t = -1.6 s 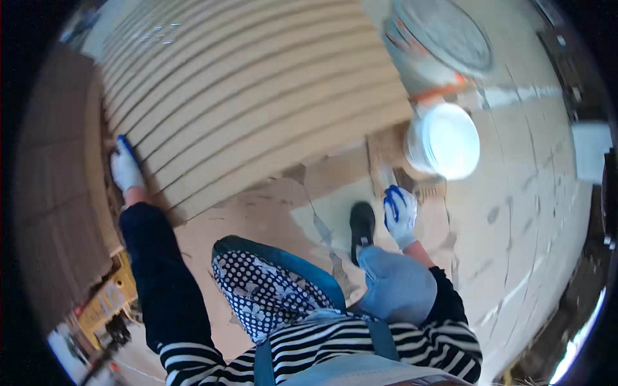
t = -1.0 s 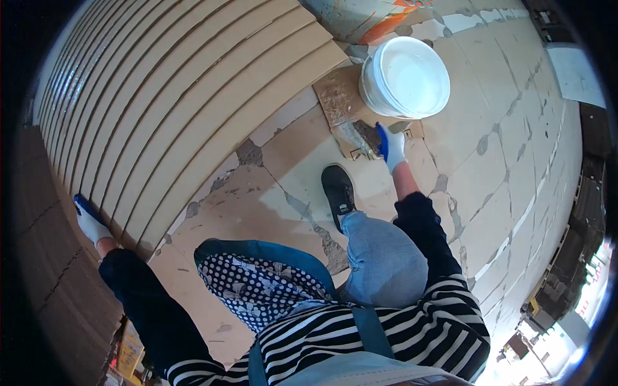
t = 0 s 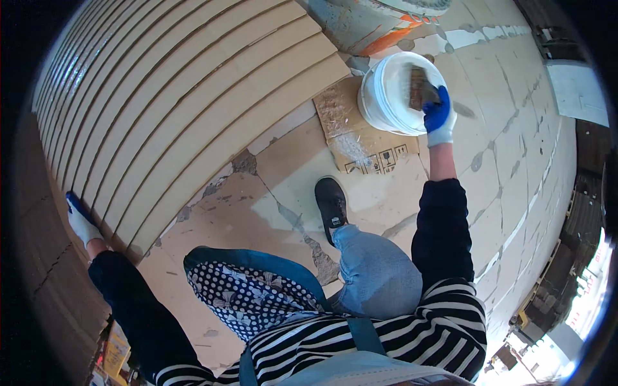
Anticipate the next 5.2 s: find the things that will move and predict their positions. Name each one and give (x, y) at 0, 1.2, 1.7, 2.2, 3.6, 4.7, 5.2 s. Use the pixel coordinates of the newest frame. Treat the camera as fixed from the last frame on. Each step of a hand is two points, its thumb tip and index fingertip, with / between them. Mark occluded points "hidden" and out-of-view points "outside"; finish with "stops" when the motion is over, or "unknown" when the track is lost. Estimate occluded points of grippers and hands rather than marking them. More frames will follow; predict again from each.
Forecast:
wide glue brush with wooden handle: (431, 95) (254, 75) (157, 120) (97, 74) (124, 119) (106, 154) (82, 128)
left hand: (70, 194)/(79, 197) (73, 187)/(82, 198) (74, 182)/(85, 190) stops
right hand: (440, 89)/(430, 90) (238, 136)/(208, 111) (125, 125)/(147, 110) (69, 87)/(87, 66) (85, 125)/(97, 105) (90, 170)/(96, 149) (74, 142)/(80, 123)

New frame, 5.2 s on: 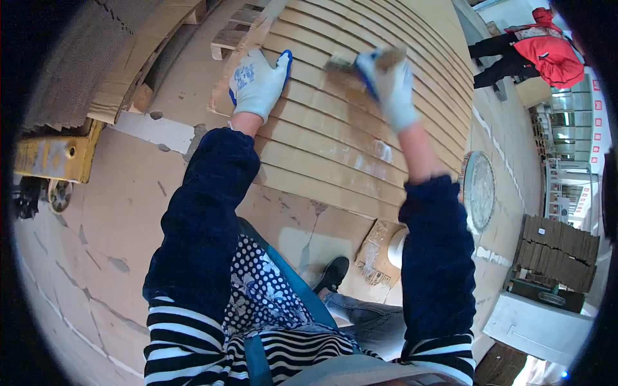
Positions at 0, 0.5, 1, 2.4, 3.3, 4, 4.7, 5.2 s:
wide glue brush with wooden handle: (359, 66) (421, 160) (426, 69) (318, 186) (424, 157) (370, 169) (323, 195) (317, 219)
right hand: (360, 67)/(371, 70) (420, 153)/(420, 152) (438, 57)/(441, 61) (314, 181)/(318, 174) (427, 163)/(426, 154) (380, 134)/(377, 137) (327, 177)/(330, 174) (319, 213)/(316, 209)

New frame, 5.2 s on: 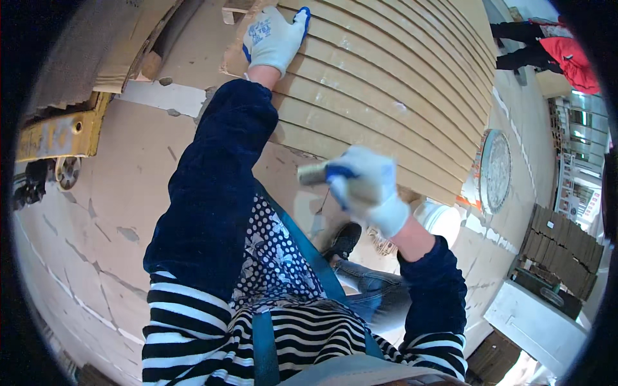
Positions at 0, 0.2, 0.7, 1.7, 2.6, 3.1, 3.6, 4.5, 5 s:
wide glue brush with wooden handle: (333, 177) (374, 59) (456, 234) (438, 233) (442, 242) (468, 247) (442, 149) (438, 125) (447, 114)
left hand: (307, 13)/(276, 17) (308, 9)/(277, 12) (303, 8)/(264, 9) (286, 5)/(252, 2) (286, 5)/(251, 0) (296, 7)/(257, 5) unknown
right hand: (335, 170)/(333, 165) (376, 64)/(378, 61) (457, 232)/(454, 225) (444, 231)/(443, 231) (434, 243)/(440, 236) (456, 249)/(464, 243) (445, 150)/(447, 144) (445, 112)/(444, 109) (468, 113)/(483, 116)

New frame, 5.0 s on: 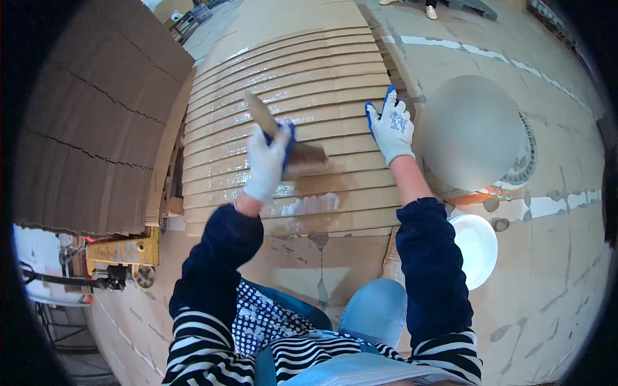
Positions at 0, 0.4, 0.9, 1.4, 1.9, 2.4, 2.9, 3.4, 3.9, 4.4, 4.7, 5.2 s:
wide glue brush with wooden handle: (288, 145) (297, 64) (257, 71) (286, 56) (307, 106) (314, 167) (297, 191) (316, 215) (312, 95) (259, 38) (321, 153) (319, 153)
left hand: (291, 123)/(286, 126) (304, 54)/(297, 59) (256, 60)/(252, 66) (289, 44)/(284, 51) (308, 77)/(301, 83) (319, 142)/(310, 148) (297, 168)/(290, 173) (317, 199)/(315, 202) (317, 80)/(306, 83) (277, 41)/(266, 43) (327, 138)/(317, 139) (318, 151)/(313, 159)
right hand: (371, 108)/(397, 91) (367, 108)/(393, 91) (366, 107)/(391, 90) (367, 108)/(392, 91) (370, 108)/(393, 92) (370, 109)/(392, 93) (370, 105)/(392, 88) (371, 105)/(394, 88) (370, 106)/(393, 90) (355, 104)/(377, 86) (372, 106)/(394, 89) (372, 103)/(393, 87)

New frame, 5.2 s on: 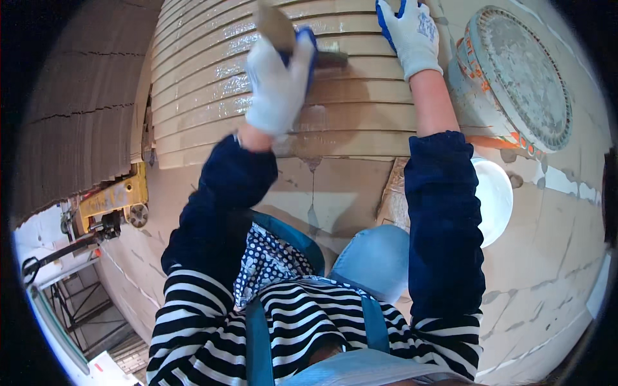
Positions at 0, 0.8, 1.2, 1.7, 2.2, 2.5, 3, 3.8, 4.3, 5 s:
wide glue brush with wooden handle: (301, 52) (240, 144) (273, 109) (215, 172) (275, 121) (299, 119) (311, 148) (309, 128) (298, 102) (227, 31)
left hand: (301, 49)/(293, 61) (250, 133)/(248, 129) (274, 89)/(264, 92) (208, 158)/(211, 153) (266, 107)/(266, 112) (289, 109)/(291, 116) (312, 139)/(305, 143) (315, 111)/(304, 88) (196, 85)/(181, 72) (168, 91)/(171, 97)
right hand: (383, 2)/outside (393, 4)/outside (386, 4)/outside (385, 3)/outside (385, 5)/outside (387, 1)/outside (385, 4)/outside (395, 3)/outside (291, 93)/(313, 79) (212, 13)/(238, 10)

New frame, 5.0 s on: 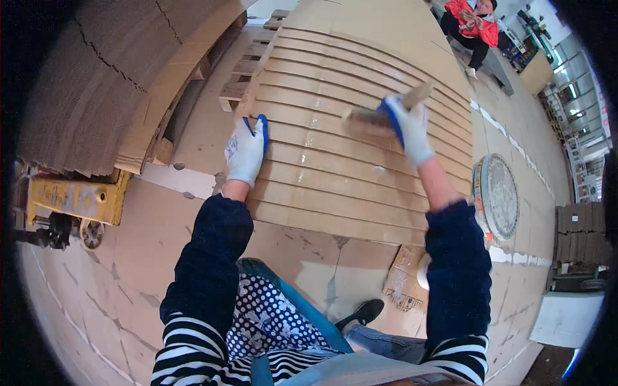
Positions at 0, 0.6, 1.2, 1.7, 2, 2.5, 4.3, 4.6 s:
wide glue brush with wooden handle: (381, 116) (349, 90) (336, 215) (386, 131) (399, 239) (379, 288) (421, 292) (421, 292)
fanned stack of cardboard sheets: (362, 125) (362, 125) (362, 125) (362, 125) (362, 125) (362, 125) (379, 117) (373, 114)
left hand: (266, 117)/(250, 122) (269, 122)/(253, 127) (276, 117)/(258, 122) (275, 116)/(255, 118) (273, 117)/(251, 117) (268, 114)/(246, 114) (240, 165)/(251, 163) (238, 164)/(238, 158)
right hand: (390, 95)/(396, 104) (350, 85)/(357, 89) (327, 221)/(327, 214) (385, 139)/(389, 134) (405, 228)/(405, 222) (390, 284)/(391, 276) (465, 216)/(452, 207) (467, 213)/(454, 204)

